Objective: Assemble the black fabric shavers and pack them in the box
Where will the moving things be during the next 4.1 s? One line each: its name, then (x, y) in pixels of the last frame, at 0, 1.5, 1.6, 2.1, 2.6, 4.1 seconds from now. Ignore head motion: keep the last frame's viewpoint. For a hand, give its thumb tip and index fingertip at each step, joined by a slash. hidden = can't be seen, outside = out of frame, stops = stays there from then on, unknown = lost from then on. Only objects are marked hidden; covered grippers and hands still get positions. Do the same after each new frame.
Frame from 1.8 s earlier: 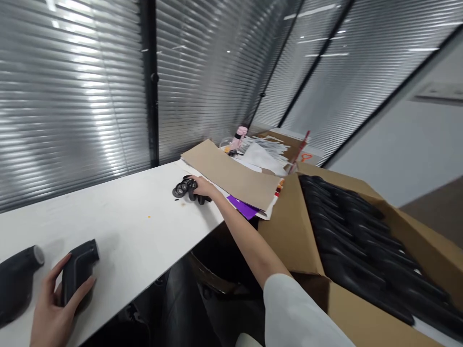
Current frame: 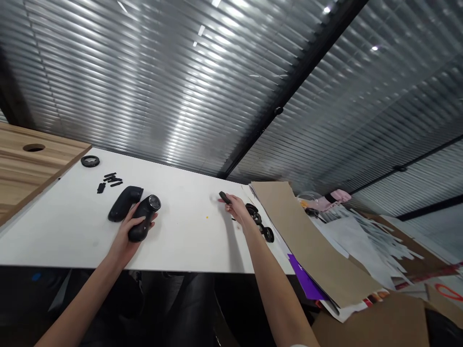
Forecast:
black fabric shaver: (143, 218) (160, 240) (162, 241) (161, 240) (160, 241) (160, 237)
single black plastic ring: (225, 198) (180, 225) (180, 225) (175, 226) (173, 226) (178, 219)
left hand: (146, 215)/(143, 202) (161, 219)/(169, 219) (166, 225)/(169, 219) (168, 235)/(169, 220) (167, 239)/(166, 220) (162, 235)/(165, 216)
right hand: (223, 191)/(226, 197) (178, 213)/(175, 219) (179, 214)/(175, 220) (170, 214)/(159, 210) (165, 209)/(154, 217) (172, 207)/(159, 209)

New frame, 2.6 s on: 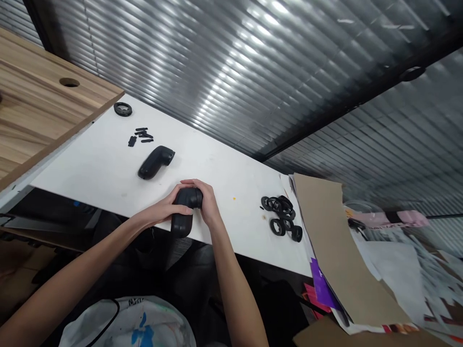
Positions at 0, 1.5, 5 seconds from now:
black fabric shaver: (184, 209) (183, 204) (168, 191)
left hand: (193, 210)/(193, 190) (188, 204)/(192, 185) (171, 174)/(174, 183)
right hand: (194, 179)/(181, 184) (201, 178)/(186, 177) (180, 175)/(179, 170)

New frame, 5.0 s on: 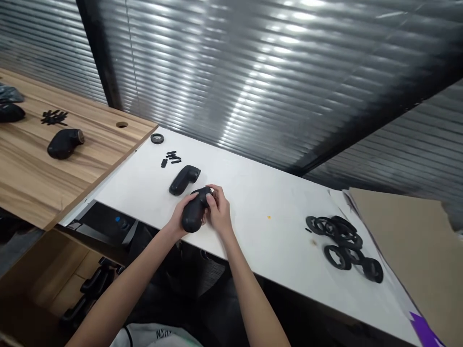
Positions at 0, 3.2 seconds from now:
black fabric shaver: (196, 208) (211, 217)
left hand: (198, 192)/(201, 201) (221, 206)/(216, 199)

